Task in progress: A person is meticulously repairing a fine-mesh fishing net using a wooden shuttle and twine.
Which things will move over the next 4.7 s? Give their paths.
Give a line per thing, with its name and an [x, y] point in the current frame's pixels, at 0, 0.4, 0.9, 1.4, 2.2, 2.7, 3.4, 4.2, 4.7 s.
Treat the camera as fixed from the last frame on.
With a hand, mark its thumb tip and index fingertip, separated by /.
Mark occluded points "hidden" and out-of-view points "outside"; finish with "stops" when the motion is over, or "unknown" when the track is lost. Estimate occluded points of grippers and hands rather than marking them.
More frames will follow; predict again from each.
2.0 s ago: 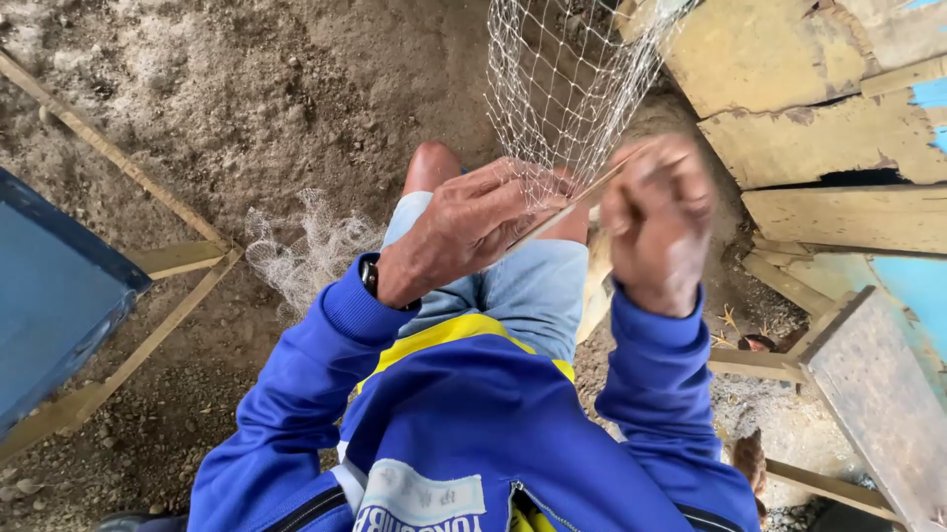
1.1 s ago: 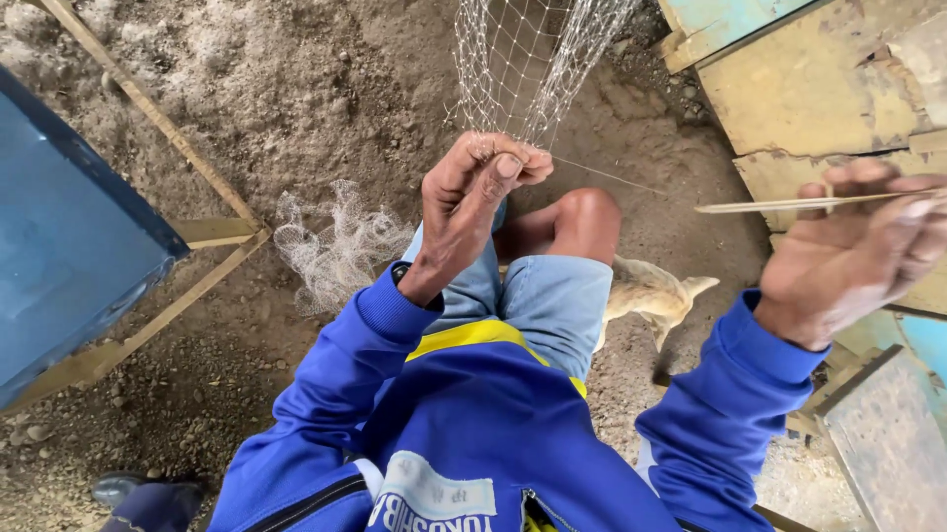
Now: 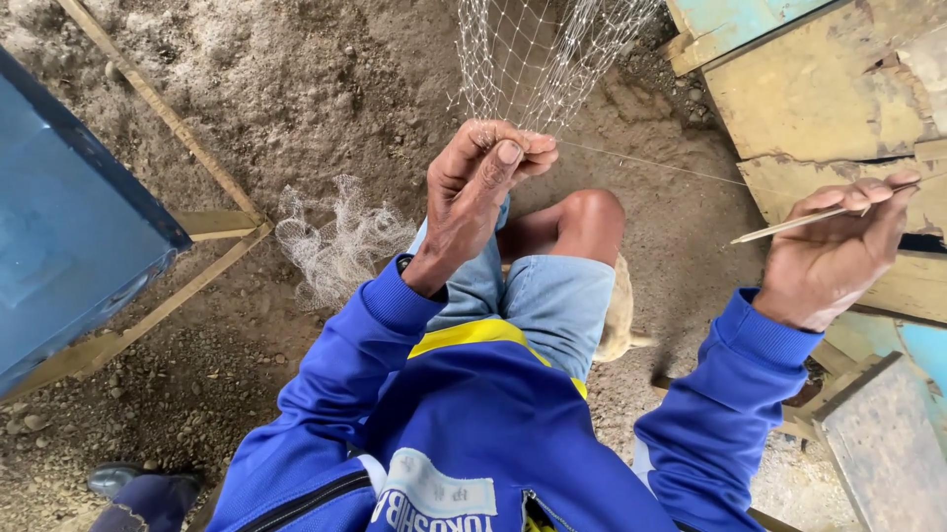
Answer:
wooden netting shuttle: [832, 211] [794, 249] [613, 324] [602, 323] [580, 363] [577, 363] [615, 230] [606, 210] [618, 238]
fine-mesh fishing net: [539, 59] [537, 66] [553, 82] [549, 88] [572, 108] [573, 113] [564, 94] [576, 97] [555, 86]
left hand: [512, 151]/[529, 145] [512, 152]/[526, 148] [535, 155]/[544, 153] [528, 161]/[539, 159] [559, 188]/[560, 185] [555, 195]/[550, 197] [547, 208]/[549, 200] [562, 206]/[561, 200] [553, 183]/[549, 183]
right hand: [905, 196]/[909, 181] [866, 224]/[858, 210] [597, 318]/[585, 301] [585, 315]/[572, 300] [554, 325]/[541, 304] [546, 327]/[531, 307] [581, 196]/[584, 187] [586, 204]/[610, 174] [636, 221]/[610, 210]

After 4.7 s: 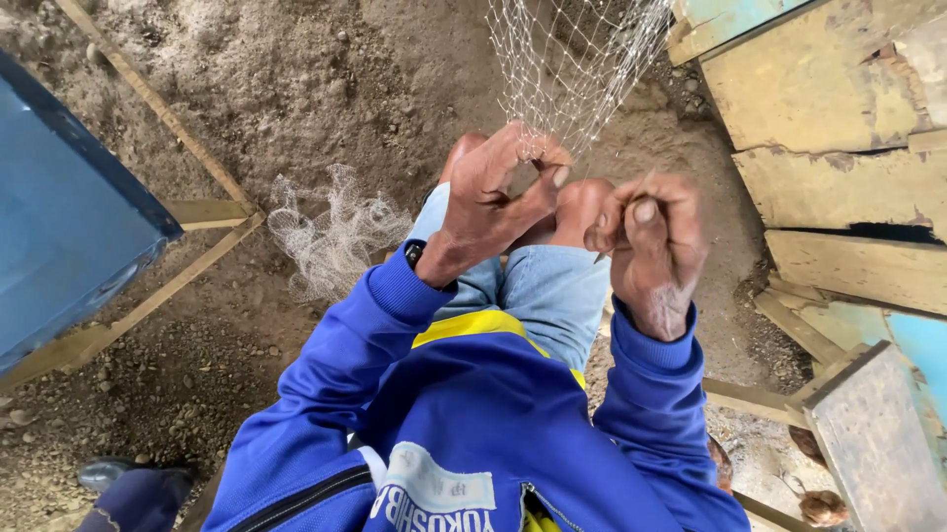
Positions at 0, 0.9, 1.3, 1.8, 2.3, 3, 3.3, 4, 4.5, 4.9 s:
wooden netting shuttle: [629, 225] [678, 169] [653, 159] [637, 185] [669, 186] [636, 181] [627, 193] [634, 186] [654, 275] [727, 280]
left hand: [565, 168]/[560, 167] [564, 154]/[569, 137] [568, 149]/[574, 147] [560, 159]/[562, 144] [562, 171]/[561, 152] [566, 175]/[568, 156] [567, 172]/[576, 153] [560, 174]/[572, 152] stops
right hand: [648, 207]/[621, 197] [687, 151]/[649, 123] [608, 140]/[612, 116] [602, 169]/[597, 164] [656, 146]/[653, 129] [602, 153]/[594, 159] [591, 164]/[588, 173] [597, 164]/[600, 171] [606, 256]/[594, 240] [689, 262]/[667, 255]

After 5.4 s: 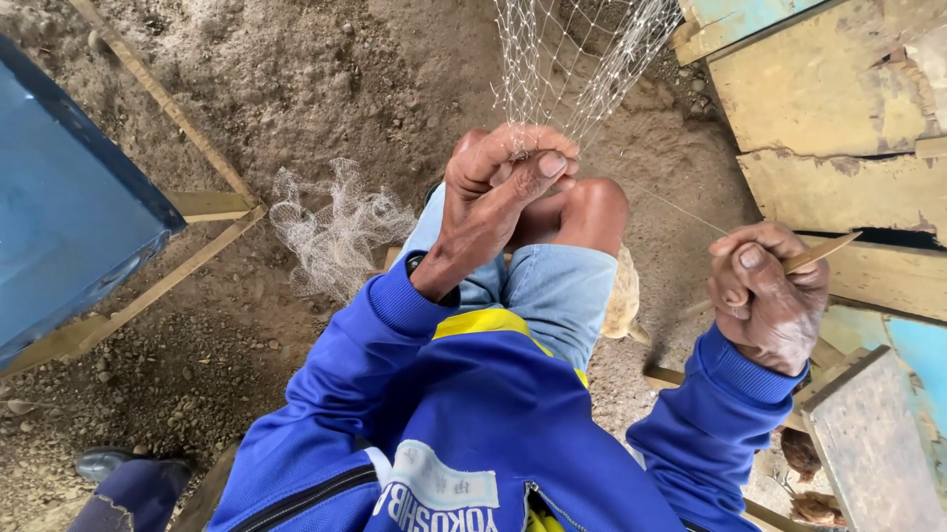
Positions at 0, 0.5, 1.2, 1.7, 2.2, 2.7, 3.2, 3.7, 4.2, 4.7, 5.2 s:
wooden netting shuttle: [772, 270] [770, 273] [774, 267] [773, 267] [748, 288] [670, 331] [583, 360] [674, 272] [621, 184] [613, 182] [607, 180]
fine-mesh fishing net: [574, 65] [572, 62] [564, 59] [561, 61] [555, 56] [551, 62] [560, 72] [553, 60] [569, 37] [577, 44] [579, 36]
left hand: [556, 163]/[571, 150] [549, 157]/[560, 143] [542, 153]/[554, 134] [540, 153]/[548, 135] [539, 145]/[546, 132] [544, 153]/[541, 147] [546, 167]/[545, 168] [532, 174]/[531, 173] [552, 172]/[550, 170] [573, 164]/[571, 169] [570, 141]/[572, 146]
right hand: [744, 252]/[724, 243] [741, 251]/[722, 243] [754, 238]/[737, 236] [747, 239]/[728, 234] [727, 266]/[704, 262] [625, 324]/[612, 308] [537, 339]/[519, 326] [694, 244]/[645, 222] [590, 151]/[590, 133] [586, 157]/[589, 132] [614, 178]/[617, 168]

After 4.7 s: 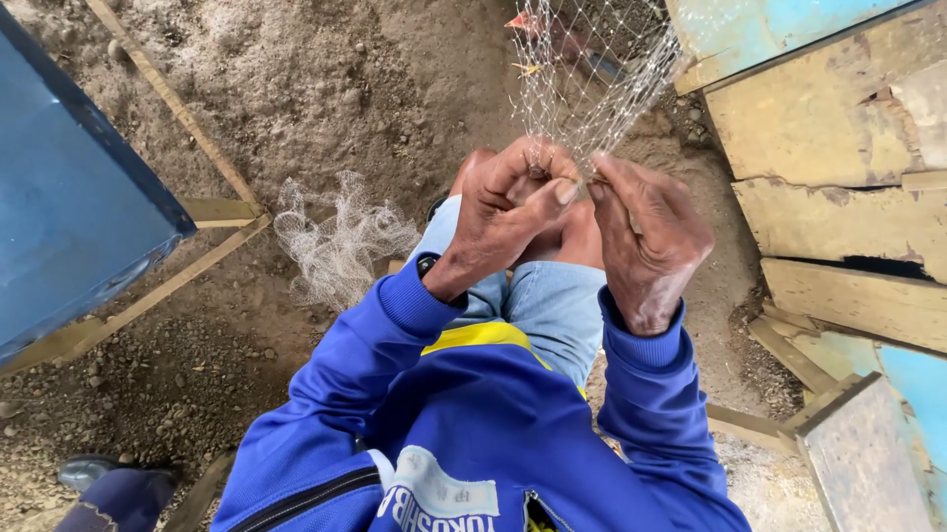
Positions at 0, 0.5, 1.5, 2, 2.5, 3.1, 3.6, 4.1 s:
wooden netting shuttle: [621, 204] [618, 201] [638, 218] [781, 271] [828, 263] [632, 334] [558, 336] [558, 334]
fine-mesh fishing net: [592, 77] [594, 69] [604, 71] [595, 76] [607, 77] [616, 89] [615, 98] [604, 97]
left hand: [585, 186]/[582, 191] [582, 165]/[583, 169] [586, 175]/[579, 181] [574, 176]/[572, 180] [583, 177]/[576, 192] [594, 188]/[593, 186] [589, 206]/[591, 204] [581, 209]/[583, 204]
right hand: [597, 179]/[601, 156] [625, 200]/[627, 191] [614, 214]/[612, 198] [891, 285]/[906, 254] [780, 237]/[783, 221] [600, 312]/[584, 306] [537, 316]/[521, 300] [534, 310]/[523, 292]

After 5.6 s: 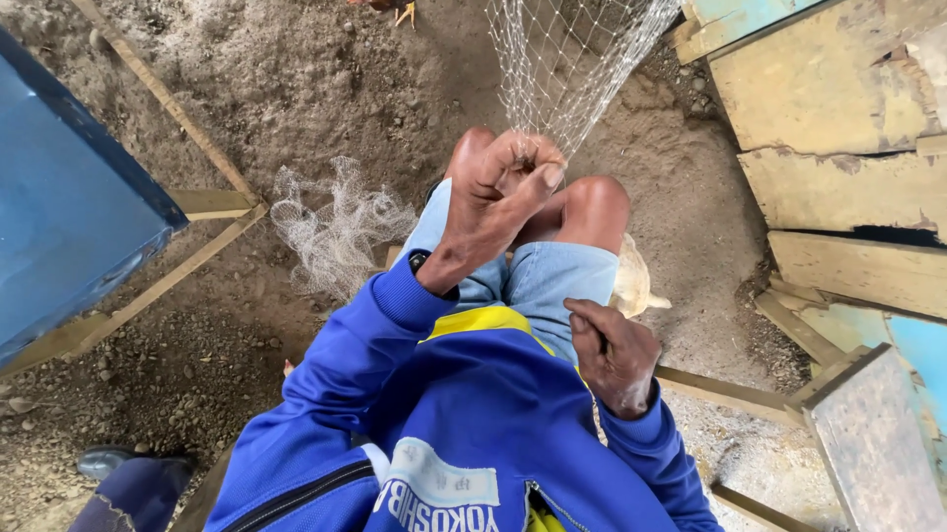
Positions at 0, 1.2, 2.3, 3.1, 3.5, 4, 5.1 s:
wooden netting shuttle: [595, 362] [628, 346] [557, 421] [376, 470] [640, 278] [606, 227] [588, 187]
fine-mesh fishing net: [567, 68] [566, 71] [553, 60] [577, 70] [549, 61] [554, 62] [615, 76]
left hand: [560, 173]/[560, 174] [546, 179]/[551, 181] [518, 178]/[539, 175] [539, 215]/[546, 199] [518, 198]/[530, 185] [531, 179]/[546, 172] [565, 194]/[573, 171]
right hand: [578, 315]/[568, 303] [608, 324]/[598, 299] [548, 437]/[532, 420] [386, 472]/[347, 470] [604, 258]/[608, 244] [574, 190]/[580, 186] [580, 197]/[588, 184]

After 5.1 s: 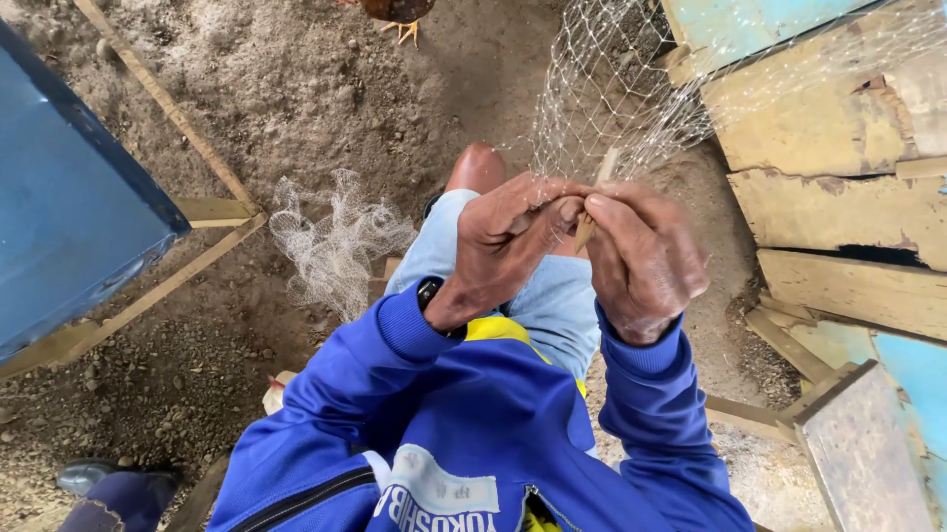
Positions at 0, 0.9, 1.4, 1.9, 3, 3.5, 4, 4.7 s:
wooden netting shuttle: [595, 199] [653, 228] [653, 209] [655, 208] [695, 256] [746, 243] [768, 295] [831, 322]
fine-mesh fishing net: [621, 96] [617, 98] [618, 96] [623, 98] [603, 90] [587, 82] [586, 85] [593, 91]
left hand: [572, 206]/[580, 184] [574, 215]/[570, 191] [583, 210]/[580, 203] [584, 204]/[586, 200] [584, 194]/[594, 179] [568, 179]/[580, 166] stops
right hand: [588, 209]/[595, 197] [624, 208]/[606, 196] [605, 191]/[601, 192] [614, 189]/[603, 190] [658, 236]/[640, 231] [726, 218]/[712, 220] [736, 279]/[718, 272] [798, 308]/[776, 300]

